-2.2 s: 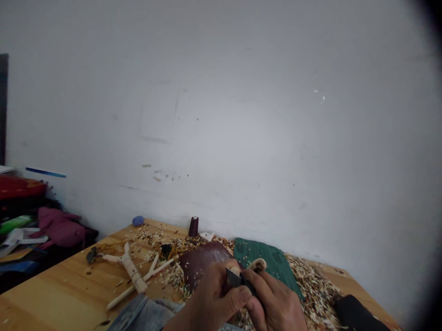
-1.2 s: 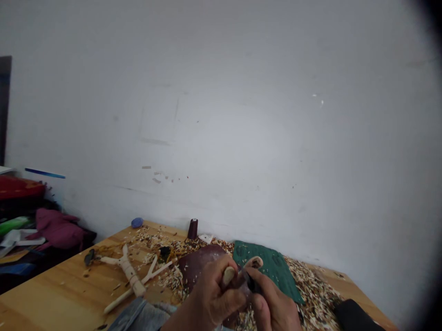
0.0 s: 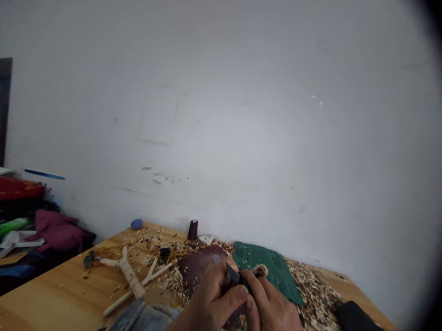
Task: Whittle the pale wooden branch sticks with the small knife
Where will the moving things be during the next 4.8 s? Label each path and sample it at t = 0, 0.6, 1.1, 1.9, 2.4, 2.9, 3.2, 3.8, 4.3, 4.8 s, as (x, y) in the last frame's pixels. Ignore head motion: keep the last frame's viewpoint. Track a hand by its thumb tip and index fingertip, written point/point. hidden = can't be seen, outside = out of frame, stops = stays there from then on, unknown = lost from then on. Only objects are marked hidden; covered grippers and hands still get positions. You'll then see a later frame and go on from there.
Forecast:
pale Y-shaped wooden branch: (233, 268) (227, 276) (242, 264) (243, 261) (245, 261) (245, 261) (243, 261) (234, 271) (233, 265) (232, 264)
black and blue utility knife: (240, 279) (238, 271) (241, 280) (237, 272) (243, 276) (237, 272) (237, 271) (248, 274) (236, 274) (236, 273)
left hand: (244, 292)/(238, 290) (237, 276)/(226, 295) (248, 296)/(233, 285) (243, 279)/(252, 271) (246, 286)/(243, 277) (242, 279)/(249, 267) (240, 277)/(249, 265) (251, 291)/(242, 278) (243, 283)/(235, 286) (240, 281)/(243, 281)
right hand: (246, 300)/(241, 273) (243, 291)/(244, 269) (244, 300)/(239, 270) (241, 294)/(242, 264) (246, 295)/(243, 267) (242, 294)/(242, 267) (242, 294)/(242, 266) (250, 287)/(243, 265) (242, 294)/(238, 270) (239, 294)/(243, 267)

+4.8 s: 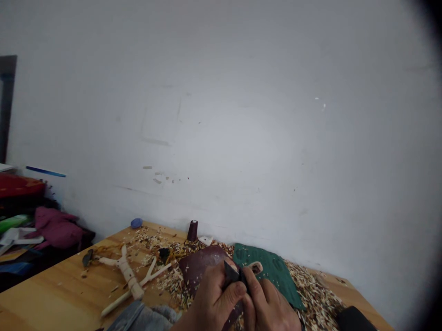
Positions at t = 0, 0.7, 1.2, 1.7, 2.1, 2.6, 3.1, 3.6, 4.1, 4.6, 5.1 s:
pale Y-shaped wooden branch: (233, 267) (235, 285) (238, 290) (240, 271) (236, 275) (223, 282) (221, 261) (226, 282) (230, 303) (218, 316) (215, 321)
black and blue utility knife: (238, 276) (278, 280) (269, 287) (282, 295) (281, 301) (289, 296) (293, 296) (290, 293) (280, 290) (263, 290) (265, 291)
left hand: (242, 284)/(244, 283) (228, 263)/(226, 287) (229, 262)/(225, 299) (230, 257)/(235, 260) (229, 255)/(229, 258) (223, 300)/(214, 291) (215, 267)/(214, 262) (233, 287)/(227, 290) (252, 283)/(244, 295) (230, 249)/(232, 258) (225, 248)/(230, 263)
right hand: (241, 297)/(244, 269) (268, 277)/(268, 259) (253, 276)/(248, 272) (284, 266)/(277, 263) (289, 264)/(281, 263) (299, 263)/(287, 267) (299, 262)/(286, 261) (289, 262)/(282, 258) (270, 266)/(260, 266) (249, 282)/(255, 319) (269, 273)/(257, 295)

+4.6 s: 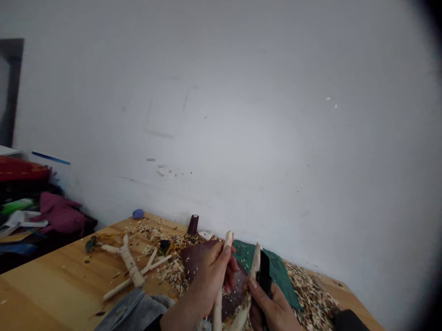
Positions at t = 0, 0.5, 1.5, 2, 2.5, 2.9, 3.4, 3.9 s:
pale Y-shaped wooden branch: (218, 308) (215, 313) (239, 269) (238, 272) (237, 275) (237, 281) (238, 278) (237, 274)
black and blue utility knife: (264, 287) (265, 287) (254, 289) (254, 291) (250, 294) (251, 298) (251, 296) (253, 292)
left hand: (233, 244)/(233, 253) (229, 243)/(231, 258) (244, 285)/(241, 290) (249, 299)/(237, 291) outside/(229, 293) outside/(230, 303) (260, 329)/(231, 301) (262, 324)/(235, 304)
right hand: (251, 278)/(254, 314) (271, 270)/(257, 290) (249, 296)/(251, 277) (248, 298)/(250, 276) (244, 307)/(244, 278) (246, 316)/(243, 283) (245, 312)/(244, 280) (249, 302)/(251, 276)

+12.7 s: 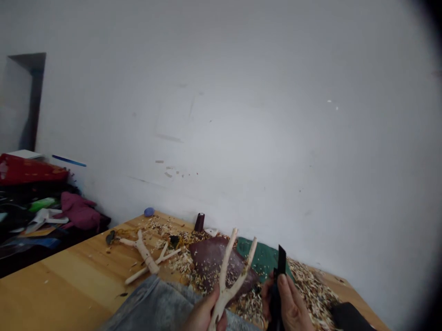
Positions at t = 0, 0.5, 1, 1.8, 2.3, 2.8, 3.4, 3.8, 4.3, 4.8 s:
pale Y-shaped wooden branch: (224, 294) (215, 294) (217, 292) (219, 292) (213, 290) (211, 286) (209, 286) (213, 290) (218, 292) (218, 294)
black and blue utility knife: (278, 287) (247, 299) (247, 316) (230, 319) (229, 320) (226, 315) (222, 314) (225, 304) (228, 314) (231, 321)
left hand: (221, 281)/(218, 325) (211, 300)/(218, 302) (221, 302)/(224, 297) (220, 313)/(224, 304) (224, 299)/(220, 293) (224, 298)/(218, 297) (223, 298)/(217, 298) (227, 300)/(220, 302) (229, 307)/(221, 314) (232, 312)/(227, 305)
right hand: (278, 274)/(267, 283) (242, 303)/(238, 299) (243, 312)/(239, 304) (239, 326)/(228, 305) (235, 327)/(227, 302) (226, 323)/(228, 303) (223, 323)/(221, 293) (229, 318)/(223, 298) (232, 321)/(228, 304) outside/(232, 316)

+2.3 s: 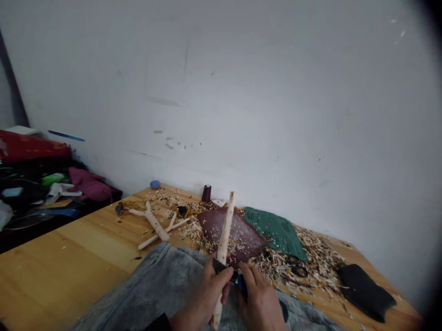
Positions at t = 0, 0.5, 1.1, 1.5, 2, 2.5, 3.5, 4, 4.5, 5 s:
pale Y-shaped wooden branch: (222, 257) (220, 253) (218, 253) (222, 257) (227, 259) (227, 261) (231, 266) (231, 266) (231, 263) (232, 266)
black and blue utility knife: (238, 280) (236, 275) (232, 276) (234, 268) (238, 277) (241, 281) stops
left hand: (234, 266)/(229, 259) (234, 264)/(227, 262) (233, 264)/(226, 263) (237, 267)/(229, 267) (239, 273)/(231, 277) (242, 277)/(236, 269) (244, 282)/(242, 283) (245, 277)/(239, 272) (243, 274)/(239, 270) (246, 291)/(243, 271)
right hand: (244, 286)/(237, 266) (235, 282)/(237, 266) (233, 283)/(230, 259) (239, 280)/(232, 263) (242, 284)/(238, 269) (249, 290)/(241, 277) (255, 288)/(245, 287) (253, 288)/(244, 284) stops

